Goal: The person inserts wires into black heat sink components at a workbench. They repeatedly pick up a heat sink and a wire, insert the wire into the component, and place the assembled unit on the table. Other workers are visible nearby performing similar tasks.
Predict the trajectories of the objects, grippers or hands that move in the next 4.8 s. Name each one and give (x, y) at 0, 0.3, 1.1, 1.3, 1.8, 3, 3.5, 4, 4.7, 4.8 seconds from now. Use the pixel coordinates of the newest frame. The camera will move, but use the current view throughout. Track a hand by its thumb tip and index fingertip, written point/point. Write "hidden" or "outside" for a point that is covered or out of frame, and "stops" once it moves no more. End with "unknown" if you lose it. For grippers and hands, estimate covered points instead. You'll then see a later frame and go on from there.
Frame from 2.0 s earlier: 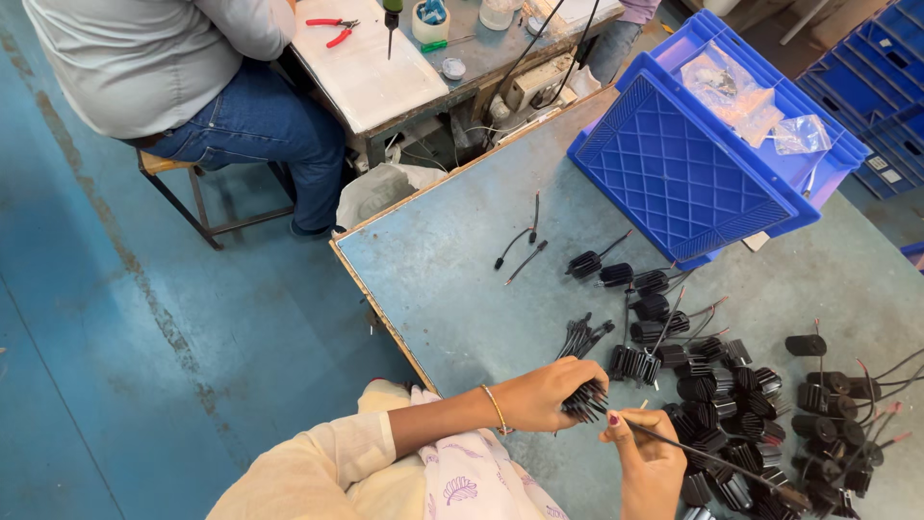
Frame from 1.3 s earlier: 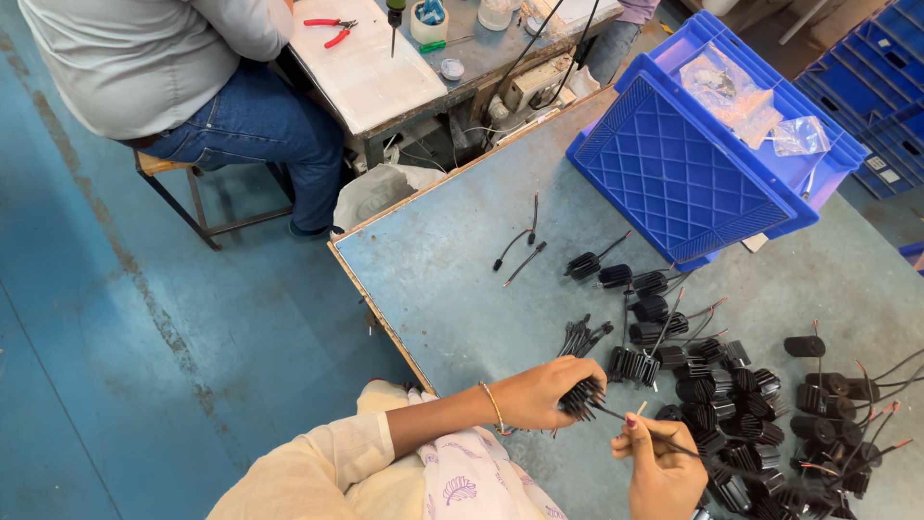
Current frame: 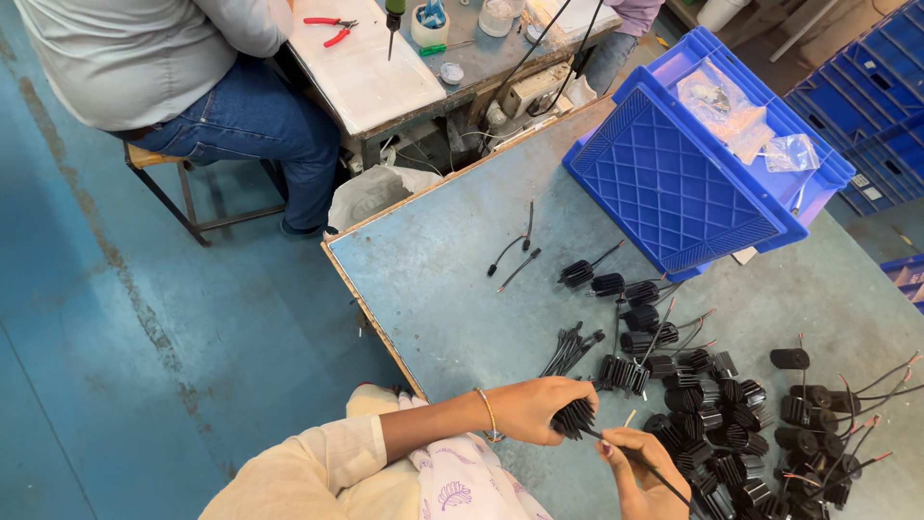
black finned heat sink: (573, 419) (575, 414) (565, 450) (566, 449) (558, 458) (557, 445) (559, 431) (561, 423) stops
black wire with connector: (653, 471) (663, 466) (647, 454) (654, 446) (617, 457) (567, 443) (560, 430) (542, 434) (529, 439) (527, 439)
left hand: (562, 441)/(587, 412) (572, 444)/(592, 397) (587, 452)/(584, 454) (587, 454)/(585, 456) (585, 462)/(579, 470) (582, 440)/(574, 447) (584, 426)/(575, 431) (581, 417)/(584, 420) (585, 413)/(577, 421) (585, 410)/(576, 421)
right hand: (609, 448)/(609, 437) (621, 447)/(620, 436) (613, 451)/(608, 442) (617, 452)/(613, 441) (594, 465)/(589, 456) (629, 431)/(612, 420) (601, 418)/(604, 394) (593, 415)/(608, 390) (592, 412)/(598, 383) (590, 410)/(597, 382)

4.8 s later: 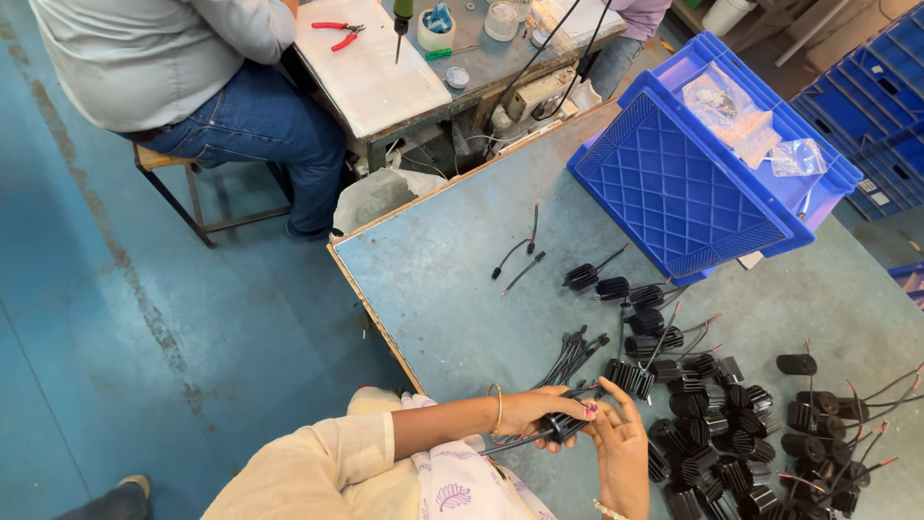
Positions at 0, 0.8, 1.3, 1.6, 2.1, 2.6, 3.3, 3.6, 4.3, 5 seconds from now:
black finned heat sink: (564, 419) (557, 408) (532, 360) (531, 370) (570, 404) (592, 411) (680, 432) (681, 421) (671, 422) (671, 422)
black wire with connector: (531, 438) (514, 433) (519, 418) (567, 388) (622, 387) (656, 405) (736, 413) (709, 371) stops
black finned heat sink: hidden (657, 467) (657, 467) (657, 467) (657, 467) (657, 467) (657, 467) (657, 467) (654, 475) (526, 373)
left hand: (590, 409)/(580, 421) (581, 397)/(579, 402) (543, 336)/(547, 359) (537, 343)/(537, 360) (572, 425)/(585, 409) (587, 424)/(581, 428) (589, 416)/(581, 415) (546, 385)/(547, 388) (537, 387)/(537, 393) (533, 387)/(533, 381)
right hand: (594, 409)/(602, 382) (593, 397)/(590, 384) (534, 398)/(536, 379) (552, 386)/(552, 378) (594, 398)/(592, 396) (609, 425)/(611, 419) (607, 440)/(629, 442) (618, 420)/(646, 429) (640, 462)/(671, 473) (585, 398)/(582, 409)

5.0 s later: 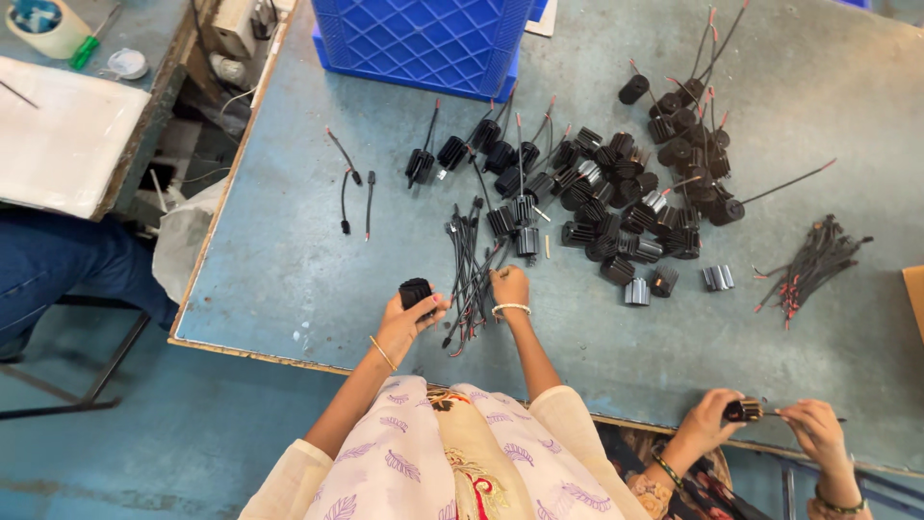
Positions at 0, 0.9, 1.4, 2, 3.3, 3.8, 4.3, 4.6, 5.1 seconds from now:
black finned heat sink: (416, 295) (449, 319) (454, 312) (444, 305) (455, 322) (464, 324) (469, 325) stops
black wire with connector: (498, 267) (564, 287) (558, 269) (554, 295) (607, 322) (585, 324) (578, 347) (561, 361) (564, 341)
left hand: (431, 299)/(431, 292) (476, 339)/(469, 310) (481, 330)/(476, 305) (476, 314)/(466, 295) (482, 338)/(471, 300) stops
right hand: (486, 263)/(491, 272) (570, 281)/(568, 279) (507, 311)/(501, 299) (499, 313)/(498, 304) (507, 327)/(499, 325) (497, 326)/(499, 321) (490, 328)/(497, 319) (498, 324)/(503, 317) (493, 319)/(493, 313)

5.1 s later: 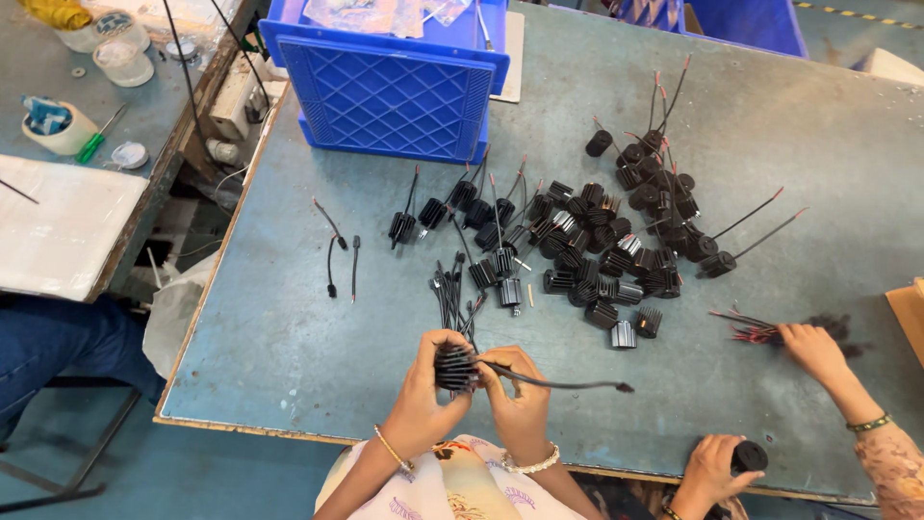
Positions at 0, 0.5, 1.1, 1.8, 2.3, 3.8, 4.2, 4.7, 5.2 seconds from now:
black finned heat sink: (455, 367) (459, 369) (460, 382) (462, 378) (463, 375) (468, 354) (468, 359) (462, 338) (467, 352)
black wire with connector: (549, 384) (556, 400) (570, 398) (581, 393) (575, 414) (542, 409) (545, 399) (558, 348) (545, 348)
left hand: (470, 388)/(459, 344) (452, 344)/(468, 364) (459, 348)/(476, 379) (457, 350)/(477, 374) (465, 354)/(481, 370) (469, 330)/(475, 347) (473, 335)/(478, 350) (467, 307)/(483, 329) (469, 318)/(484, 343)
right hand: (479, 366)/(479, 360) (476, 388)/(477, 377) (482, 391)/(477, 380) (481, 390)/(480, 378) (486, 396)/(483, 379) (486, 364)/(486, 362) (477, 377)/(485, 376) (498, 343)/(501, 338) (512, 347)/(513, 344)

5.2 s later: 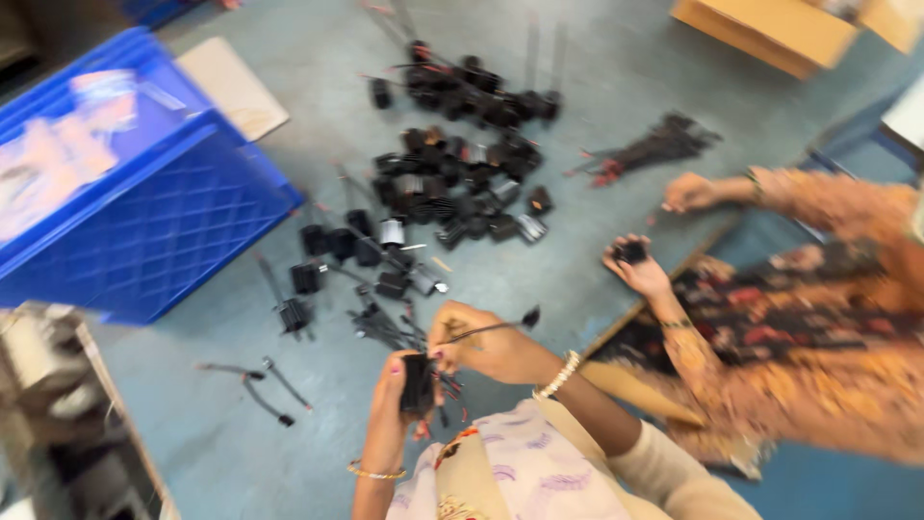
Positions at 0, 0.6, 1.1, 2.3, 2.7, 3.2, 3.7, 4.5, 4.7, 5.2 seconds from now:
black finned heat sink: (417, 384) (407, 401) (391, 385) (384, 379) (341, 340) stops
black wire with connector: (465, 335) (409, 410) (405, 439) (333, 365) (314, 313) (302, 311) stops
black finned heat sink: (502, 228) (502, 228) (502, 228) (502, 228) (502, 228) (497, 256) (397, 430) (384, 477) (393, 459) (402, 430)
bundle of black wires: (390, 332) (390, 332) (390, 332) (390, 332) (390, 332) (390, 332) (390, 332) (443, 362) (450, 357) (436, 373)
left hand: (392, 361)/(425, 362) (388, 373)/(423, 379) (368, 363)/(418, 374) (361, 356)/(382, 358) (333, 315)/(328, 324) (345, 355)/(336, 353) (419, 425)/(399, 411) (409, 461)/(392, 464) (417, 444)/(398, 446) (433, 420)/(408, 410)
right hand: (438, 360)/(439, 355) (425, 378)/(420, 373) (426, 404)/(407, 398) (434, 327)/(425, 323) (497, 264)/(496, 227) (493, 270)/(507, 246) (397, 411)/(401, 402) (470, 342)/(443, 337) (486, 334)/(478, 317) (493, 303)/(496, 301)

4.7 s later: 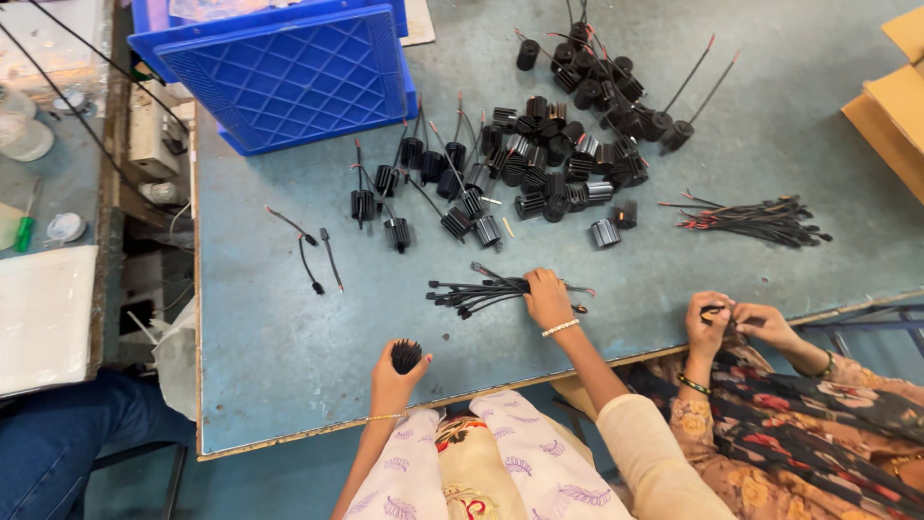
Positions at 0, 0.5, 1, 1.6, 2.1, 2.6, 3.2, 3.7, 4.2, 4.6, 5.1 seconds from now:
black finned heat sink: (406, 357) (431, 331) (448, 339) (454, 343) (454, 342) (466, 344) stops
black wire with connector: hidden (553, 261) (597, 291) (578, 308) (574, 284) (583, 335) (588, 325) (582, 348) (591, 359) (583, 346) (576, 331)
left hand: (429, 357)/(412, 351) (458, 338)/(440, 320) (465, 351)/(452, 318) (468, 357)/(460, 322) (471, 361)/(462, 323) (481, 370)/(476, 318) (476, 378)/(470, 327) (476, 378)/(473, 328) (475, 374)/(470, 326) (478, 377)/(474, 328) (481, 368)/(473, 323)
right hand: (524, 296)/(524, 278) (550, 266)/(553, 266) (555, 304)/(560, 289) (538, 317)/(538, 305) (533, 310)/(528, 295) (502, 335)/(497, 327) (497, 339)/(497, 331) (492, 332)/(497, 324) (488, 339)/(493, 328) (493, 344)/(491, 336) (489, 332)/(485, 328)

